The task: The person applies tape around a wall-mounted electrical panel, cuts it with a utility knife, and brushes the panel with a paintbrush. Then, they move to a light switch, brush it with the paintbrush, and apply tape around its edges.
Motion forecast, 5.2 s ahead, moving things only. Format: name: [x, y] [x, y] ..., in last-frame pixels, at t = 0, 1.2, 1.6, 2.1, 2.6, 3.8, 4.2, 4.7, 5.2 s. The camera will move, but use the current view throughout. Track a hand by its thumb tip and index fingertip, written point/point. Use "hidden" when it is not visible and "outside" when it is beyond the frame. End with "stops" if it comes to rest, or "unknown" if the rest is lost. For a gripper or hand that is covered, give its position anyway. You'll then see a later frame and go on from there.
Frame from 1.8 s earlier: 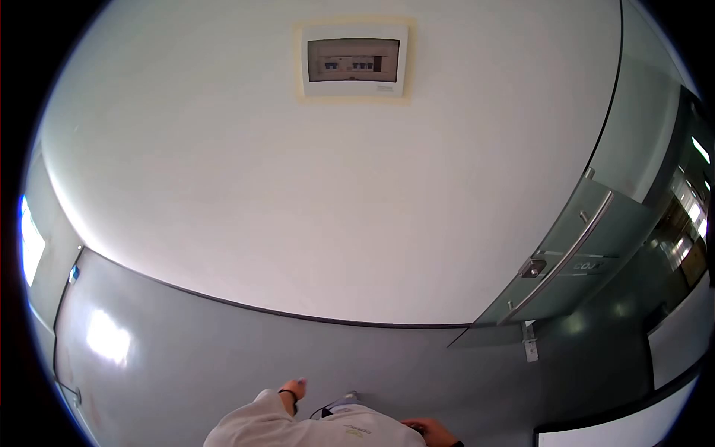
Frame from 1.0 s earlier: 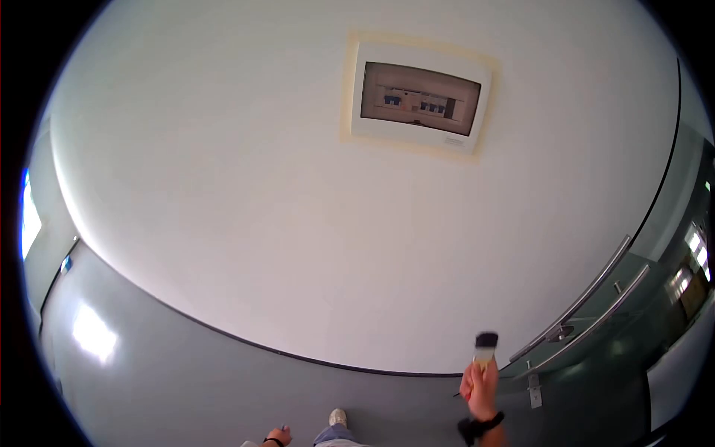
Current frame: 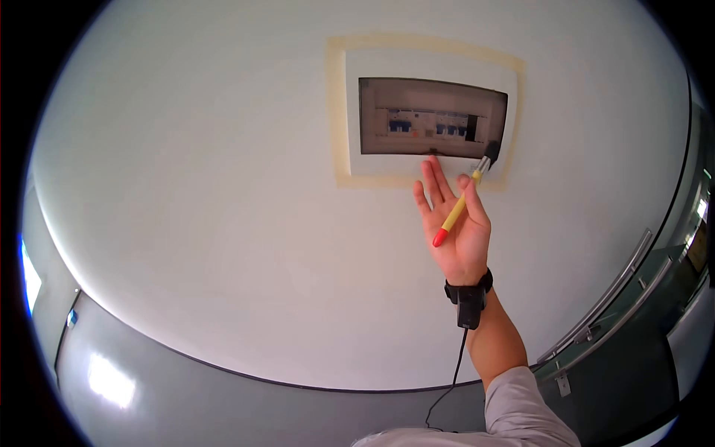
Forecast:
yellow paintbrush with red tip: [467, 193] [420, 193] [426, 197] [504, 192] [436, 196] [499, 176] [470, 193] [464, 190] [429, 207]
blue utility knife: hidden [324, 379] [308, 359] [316, 236] [348, 191] [368, 178] [357, 216] [335, 234] [346, 243]
roll of masking tape: hidden [340, 375] [324, 342] [345, 263] [370, 227] [395, 217] [380, 250] [360, 265] [358, 267]
left hand: [313, 443]/outside [332, 365]/[344, 377] [320, 340]/[335, 348] [340, 222]/[338, 189] [370, 183]/[362, 154] [390, 174]/[395, 158] [376, 209]/[382, 191] [351, 227]/[360, 205] [355, 237]/[363, 211]
right hand: [472, 176]/[465, 184] [433, 202]/[437, 193] [431, 205]/[439, 190] [480, 183]/[488, 167] [448, 196]/[434, 146] [478, 175]/[470, 167] [453, 192]/[431, 159] [453, 178]/[443, 140] [439, 213]/[444, 152]

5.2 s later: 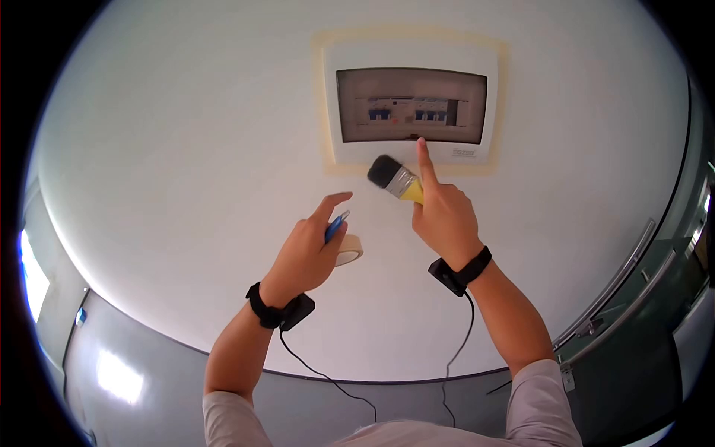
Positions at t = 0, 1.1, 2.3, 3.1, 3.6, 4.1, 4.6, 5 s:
yellow paintbrush with red tip: [416, 193] [421, 202] [450, 204] [378, 131] [383, 134] [444, 139] [487, 152] [540, 192]
blue utility knife: [334, 228] [335, 232] [307, 78] [319, 71] [312, 74] [302, 102] [156, 287] [113, 355]
roll of masking tape: [345, 250] [342, 245] [323, 118] [330, 116] [322, 121] [184, 214] [135, 266] [146, 292]
tinted electrical panel cover: [412, 105] [412, 105] [427, 81] [432, 80] [424, 80] [433, 82] stops
left hand: [342, 222]/[350, 197] [336, 225]/[347, 192] [347, 86]/[311, 102] [364, 86]/[321, 103] [358, 83]/[317, 101] [337, 114]/[302, 119] [160, 280]/[147, 270] [110, 348]/[105, 347]
right hand: [426, 199]/[428, 139] [420, 206]/[419, 143] [461, 208]/[473, 203] [394, 128]/[396, 122] [391, 134]/[392, 124] [453, 136]/[460, 125] [498, 151]/[508, 142] [545, 191]/[552, 178]

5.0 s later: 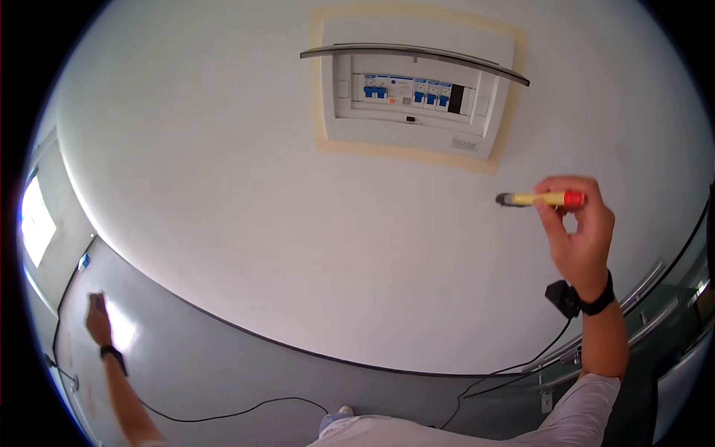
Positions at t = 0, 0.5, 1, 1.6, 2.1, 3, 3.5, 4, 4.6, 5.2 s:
yellow paintbrush with red tip: [535, 199] [505, 213] [531, 171] [489, 136] [460, 126] [420, 110] [389, 103] [374, 114] [344, 105] [331, 116]
blue utility knife: [102, 299] [201, 395] [169, 357] [189, 326] [207, 321] [215, 335] [217, 348] [221, 356] [223, 363] [224, 371]
roll of masking tape: [134, 243] [146, 286] [171, 342] [202, 335] [221, 334] [231, 347] [233, 359] [237, 366] [238, 373] [237, 379]
left hand: [100, 293]/[96, 291] [204, 389]/[198, 389] [169, 334]/[164, 327] [199, 315]/[194, 325] [218, 312]/[218, 321] [226, 326]/[226, 333] [228, 340]/[229, 345] [231, 348]/[232, 352] [233, 356]/[233, 361] [232, 363]/[232, 367]
right hand: [542, 199]/[552, 185] [512, 224]/[518, 213] [526, 184]/[541, 177] [489, 140]/[504, 139] [455, 120]/[476, 121] [406, 102]/[443, 112] [375, 94]/[409, 99] [364, 105]/[398, 113] [331, 90]/[365, 96] [326, 104]/[346, 104]

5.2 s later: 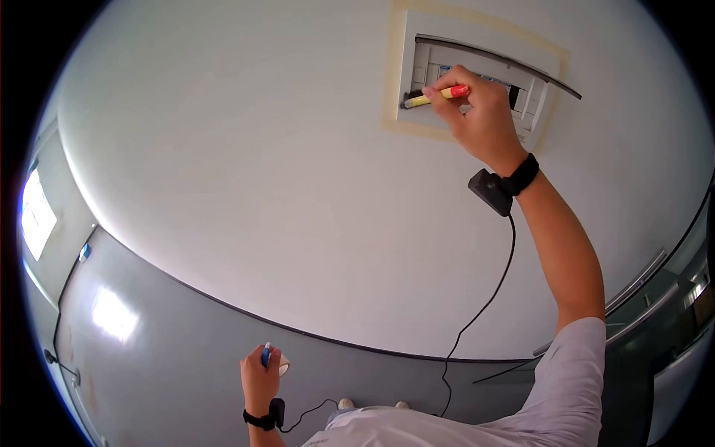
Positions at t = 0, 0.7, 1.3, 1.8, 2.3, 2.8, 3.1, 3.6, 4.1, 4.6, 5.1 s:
yellow paintbrush with red tip: [431, 97] [443, 113] [465, 136] [467, 107] [451, 98] [443, 268] [459, 335] [486, 352] [538, 234] [526, 130] [534, 138]
blue utility knife: [266, 356] [270, 359] [275, 361] [285, 370] [297, 385] [313, 403] [340, 395] [366, 357] [298, 374] [289, 381] [286, 385]
roll of masking tape: [280, 364] [284, 367] [289, 369] [298, 379] [308, 393] [327, 411] [353, 404] hidden hidden hidden hidden
left hand: [276, 347]/[274, 352] [281, 351]/[277, 357] [285, 353]/[281, 360] [296, 361]/[290, 372] [305, 376]/[299, 387] [320, 394]/[315, 405] [349, 388]/[341, 397] [375, 355]/[365, 362] [306, 372]/[300, 378] [298, 377]/[291, 382] [293, 382]/[288, 388]
right hand: [430, 86]/[445, 89] [443, 103]/[451, 106] [465, 143]/[473, 132] [464, 106]/[473, 100] [448, 105]/[457, 99] [447, 277]/[445, 270] [460, 336]/[455, 333] [487, 350]/[486, 349] [536, 245]/[543, 229] [518, 136]/[524, 130] [534, 126]/[537, 125]

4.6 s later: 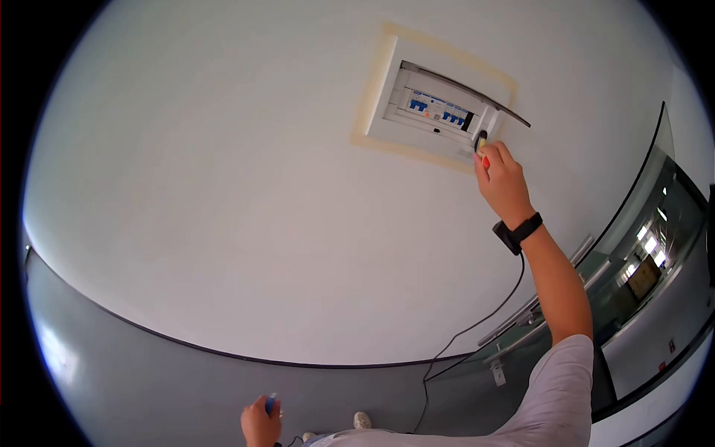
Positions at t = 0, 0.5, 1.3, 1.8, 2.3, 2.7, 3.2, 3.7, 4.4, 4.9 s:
yellow paintbrush with red tip: [483, 150] [490, 156] [480, 134] [480, 138] [483, 140] [500, 227] [442, 373] [427, 358] [452, 137] [423, 117]
blue utility knife: [270, 406] [268, 411] [282, 421] [285, 415] [282, 416] [278, 414] [309, 395] [322, 393] [278, 431] [268, 432]
left hand: [278, 400]/[272, 407] [275, 406]/[271, 413] [288, 416]/[283, 421] [290, 411]/[285, 416] [288, 411]/[282, 416] [284, 411]/[277, 418] [315, 390]/[306, 397] [328, 387]/[319, 394] [282, 425]/[280, 433] [268, 427]/[267, 435]
right hand: [476, 155]/[482, 150] [491, 147]/[493, 146] [474, 128]/[487, 133] [476, 132]/[487, 136] [482, 132]/[491, 135] [502, 221]/[505, 220] [438, 368]/[439, 370] [424, 356]/[426, 353] [451, 136]/[459, 139] [421, 123]/[427, 117]

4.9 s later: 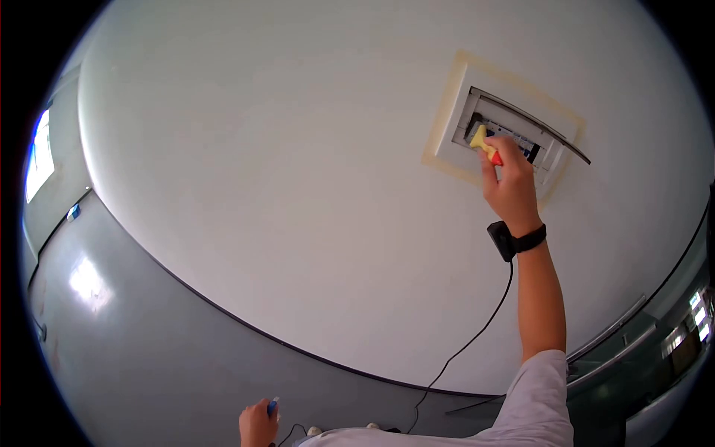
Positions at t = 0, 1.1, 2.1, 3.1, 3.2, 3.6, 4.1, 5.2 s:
yellow paintbrush with red tip: [484, 143] [495, 195] [466, 212] [437, 261] [421, 297] hidden hidden [458, 398]
blue utility knife: [273, 408] [281, 409] [291, 416] [290, 417] [290, 416] [293, 415] [331, 403] [378, 377]
left hand: [274, 403]/[270, 410] [284, 404]/[278, 410] [297, 410]/[291, 415] [295, 413]/[288, 417] [295, 412]/[288, 416] [298, 409]/[291, 415] [338, 396]/[329, 401] [382, 377]/[378, 373]
right hand: [482, 149]/[487, 143] [499, 204]/[504, 193] [473, 217]/[475, 205] [444, 267]/[446, 253] [425, 301]/[425, 288] [419, 412]/[419, 414] [424, 440]/[425, 442] [457, 391]/[459, 393]

